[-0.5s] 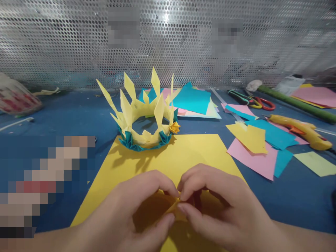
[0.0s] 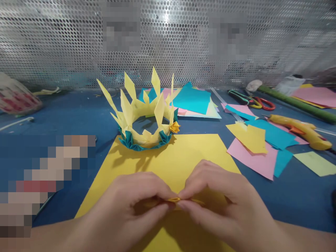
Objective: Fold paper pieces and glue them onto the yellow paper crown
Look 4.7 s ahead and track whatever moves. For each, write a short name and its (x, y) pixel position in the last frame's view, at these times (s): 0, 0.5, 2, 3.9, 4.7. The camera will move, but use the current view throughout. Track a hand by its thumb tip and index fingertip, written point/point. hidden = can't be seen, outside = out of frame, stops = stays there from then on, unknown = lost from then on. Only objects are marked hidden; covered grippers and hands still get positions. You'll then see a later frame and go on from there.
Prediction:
small golden-yellow folded paper: (175, 200) (173, 193) (172, 195) (165, 189) (167, 197)
left hand: (167, 200)/(176, 211) (164, 193)/(167, 206) (170, 189)/(167, 213) (173, 187)/(173, 198) (179, 210)/(166, 217)
right hand: (179, 198)/(181, 204) (177, 193)/(181, 205) (177, 199)/(153, 196) (190, 213)/(170, 208) (179, 207)/(176, 204)

